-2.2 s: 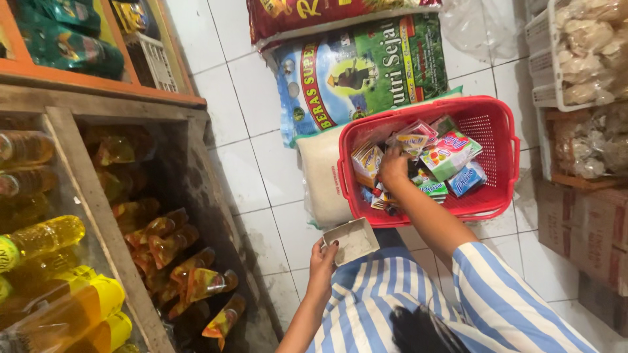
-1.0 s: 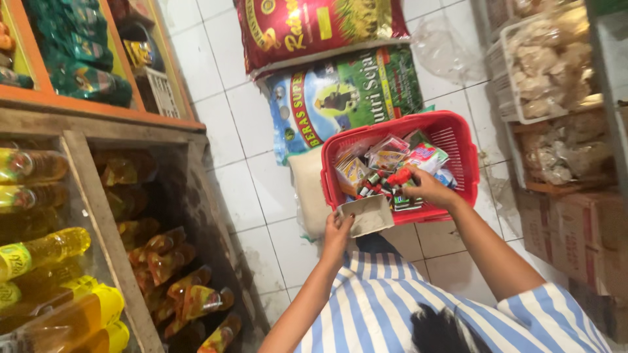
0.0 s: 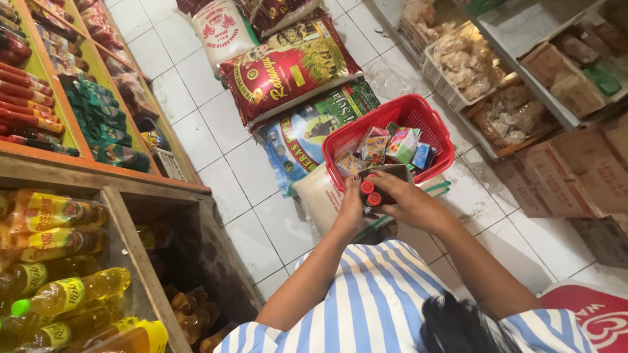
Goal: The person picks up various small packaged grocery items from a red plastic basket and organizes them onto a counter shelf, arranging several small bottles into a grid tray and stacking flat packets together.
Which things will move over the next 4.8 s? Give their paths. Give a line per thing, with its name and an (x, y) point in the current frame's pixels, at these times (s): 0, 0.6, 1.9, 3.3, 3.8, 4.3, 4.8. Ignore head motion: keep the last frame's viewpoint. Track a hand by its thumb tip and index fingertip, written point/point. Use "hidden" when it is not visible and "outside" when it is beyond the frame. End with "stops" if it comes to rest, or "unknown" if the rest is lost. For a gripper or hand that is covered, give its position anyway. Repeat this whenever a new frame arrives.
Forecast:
small open cardboard box: (385, 185) (374, 201) (362, 222) (376, 196) (371, 199) (344, 219) (339, 220)
first bunch of red-capped bottles: (373, 193) (368, 207) (355, 233) (377, 210) (371, 211) (353, 224) (337, 235)
second bunch of red-capped bottles: hidden hidden (383, 179) (373, 188) (388, 173) (340, 208) (327, 219)
left hand: (356, 180)/(362, 179) (355, 194)/(357, 190) (340, 223)/(339, 220) (355, 192)/(359, 185) (361, 193)/(356, 186) (343, 218)/(332, 204) (316, 222)/(319, 214)
right hand: (376, 211)/(367, 177) (380, 210)/(376, 195) (376, 184)/(390, 170) (386, 197)/(372, 176) (386, 184)/(378, 158) (345, 211)/(347, 199) (390, 181)/(387, 170)

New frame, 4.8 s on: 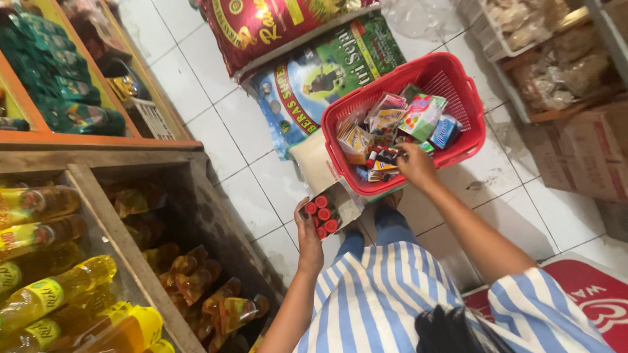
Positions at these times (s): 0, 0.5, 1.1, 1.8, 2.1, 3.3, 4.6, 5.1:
small open cardboard box: (332, 209) (342, 206) (347, 195) (349, 200) (347, 205) (344, 198) (380, 189) (474, 246)
first bunch of red-capped bottles: (327, 227) (337, 221) (341, 211) (342, 214) (341, 219) (339, 212) hidden hidden
second bunch of red-capped bottles: (317, 207) (329, 203) (333, 193) (337, 196) (333, 201) (333, 195) hidden hidden
small red-capped bottle: hidden hidden (372, 165) (351, 199) (348, 205) (348, 193) hidden hidden
small red-capped bottle: hidden hidden hidden hidden (396, 158) (364, 194) (396, 196) (485, 260)
left hand: (303, 213)/(308, 198) (314, 207)/(320, 198) (320, 198)/(325, 188) (322, 200)/(328, 190) (318, 206)/(325, 195) (319, 201)/(326, 190) (349, 188)/(352, 173) (436, 213)/(442, 205)
right hand: (398, 157)/(396, 144) (380, 156)/(379, 152) (384, 178)/(378, 165) (372, 186)/(370, 168) (396, 157)/(393, 148) (366, 212)/(362, 197) (427, 181)/(424, 166) (491, 297)/(550, 248)

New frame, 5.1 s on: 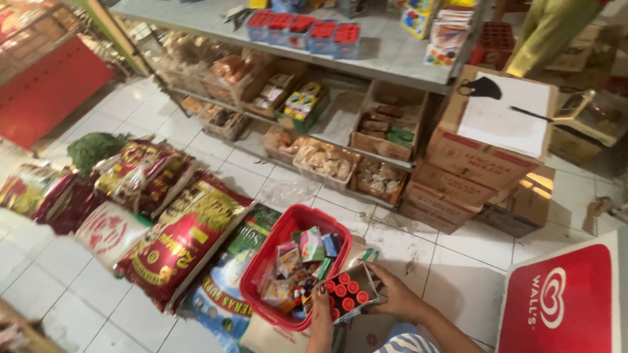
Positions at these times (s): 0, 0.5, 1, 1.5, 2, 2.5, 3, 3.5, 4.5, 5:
small open cardboard box: (349, 292) (442, 232) (410, 187) (385, 148) (378, 88) (365, 65) (361, 64) (354, 63) hidden hidden
small red-capped bottle: (362, 296) (449, 234) (414, 193) (393, 149) (386, 87) hidden hidden hidden hidden hidden
left hand: (321, 291)/(329, 285) (409, 233)/(414, 231) (384, 194)/(386, 188) (372, 154)/(364, 153) (384, 102)/(356, 87) (375, 83)/(342, 67) (371, 77)/(331, 66) (363, 79)/(325, 68) (341, 212)/(322, 218) (336, 260)/(323, 265)
right hand: (367, 313)/(367, 261) (456, 249)/(456, 205) (429, 193)/(415, 156) (402, 143)/(398, 132) (395, 84)/(392, 79) (373, 66)/(378, 55) (364, 41)/(359, 44) (353, 48)/(352, 44) (337, 193)/(326, 187) (347, 225)/(337, 220)

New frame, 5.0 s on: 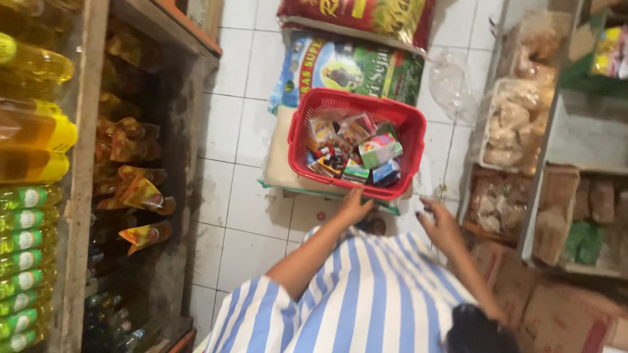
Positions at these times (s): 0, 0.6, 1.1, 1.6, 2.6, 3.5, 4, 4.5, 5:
handful of dark red-capped bottles: (332, 159) (332, 159) (332, 159) (346, 172) (347, 178) (351, 179) (369, 191) (378, 236) (376, 287)
left hand: (372, 201)/(364, 186) (348, 210)/(337, 192) (330, 206)/(329, 194) (343, 183)/(339, 170) (341, 196)/(337, 189) (338, 181)/(340, 174) (357, 169)/(369, 168) (375, 199)/(387, 202) (380, 244)/(395, 239)
right hand: (418, 215)/(422, 198) (379, 218)/(380, 205) (367, 200)/(371, 186) (364, 185)/(369, 176) (345, 198)/(347, 176) (358, 187)/(357, 177) (355, 197)/(372, 181) (358, 245)/(379, 230) (350, 294)/(377, 280)

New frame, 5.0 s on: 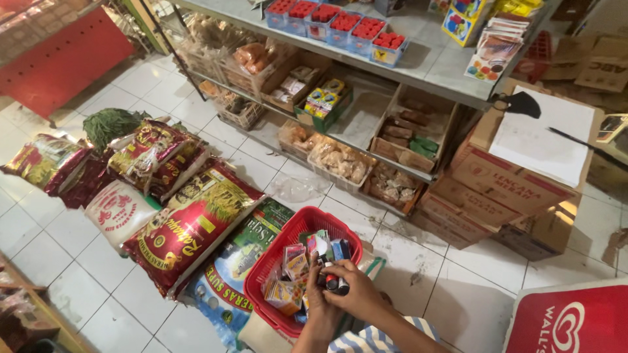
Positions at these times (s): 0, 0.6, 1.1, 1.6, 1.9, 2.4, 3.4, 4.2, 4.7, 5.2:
handful of dark red-capped bottles: (330, 277) (395, 219) (459, 171) (476, 168) (478, 164) (439, 145) (432, 72) (469, 140) (469, 142) (426, 149)
left hand: (314, 267)/(318, 256) (379, 214)/(376, 203) (435, 161)/(429, 154) (450, 159)/(447, 155) (449, 156)/(454, 157) (414, 140)/(424, 142) (415, 79)/(418, 76) (454, 140)/(459, 143) (454, 146)/(462, 150) (413, 144)/(424, 143)
right hand: (325, 297)/(325, 273) (394, 235)/(391, 210) (457, 178)/(454, 167) (483, 171)/(479, 165) (482, 165)/(476, 158) (462, 145)/(449, 144) (437, 68)/(439, 59) (470, 136)/(473, 126) (473, 134)/(475, 129) (444, 119)/(437, 119)

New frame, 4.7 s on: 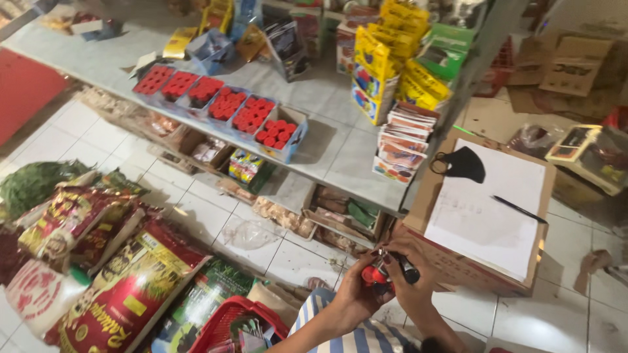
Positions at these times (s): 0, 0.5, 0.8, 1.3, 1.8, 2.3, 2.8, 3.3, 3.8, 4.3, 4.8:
handful of dark red-capped bottles: (378, 272) (336, 266) (301, 247) (269, 212) (257, 193) (252, 183) (252, 178) (255, 181) (253, 176) (264, 171) (247, 188)
small dark red-capped bottle: hidden (344, 242) (326, 218) (266, 128) (268, 124) (257, 115) (257, 115) (257, 115) (257, 115) hidden hidden
dark red-capped bottle with white label: hidden (372, 229) (352, 210) (297, 123) (282, 109) (285, 103) (278, 115) (276, 110) (283, 110) (279, 117) (238, 119)
left hand: (371, 254)/(383, 255) (322, 251)/(338, 244) (286, 236)/(301, 227) (253, 202)/(260, 189) (242, 185)/(251, 174) (237, 175)/(246, 164) (239, 170)/(247, 159) (241, 173)/(249, 161) (240, 169)/(249, 158) (249, 164)/(259, 153) (233, 182)/(240, 173)
right hand: (384, 256)/(386, 248) (354, 221)/(348, 219) (335, 205)/(329, 203) (282, 129)/(279, 114) (276, 117)/(281, 110) (278, 116)/(285, 104) (277, 119)/(276, 112) (277, 115)/(277, 103) (272, 112)/(276, 112) (272, 127)/(283, 122) (234, 122)/(237, 112)

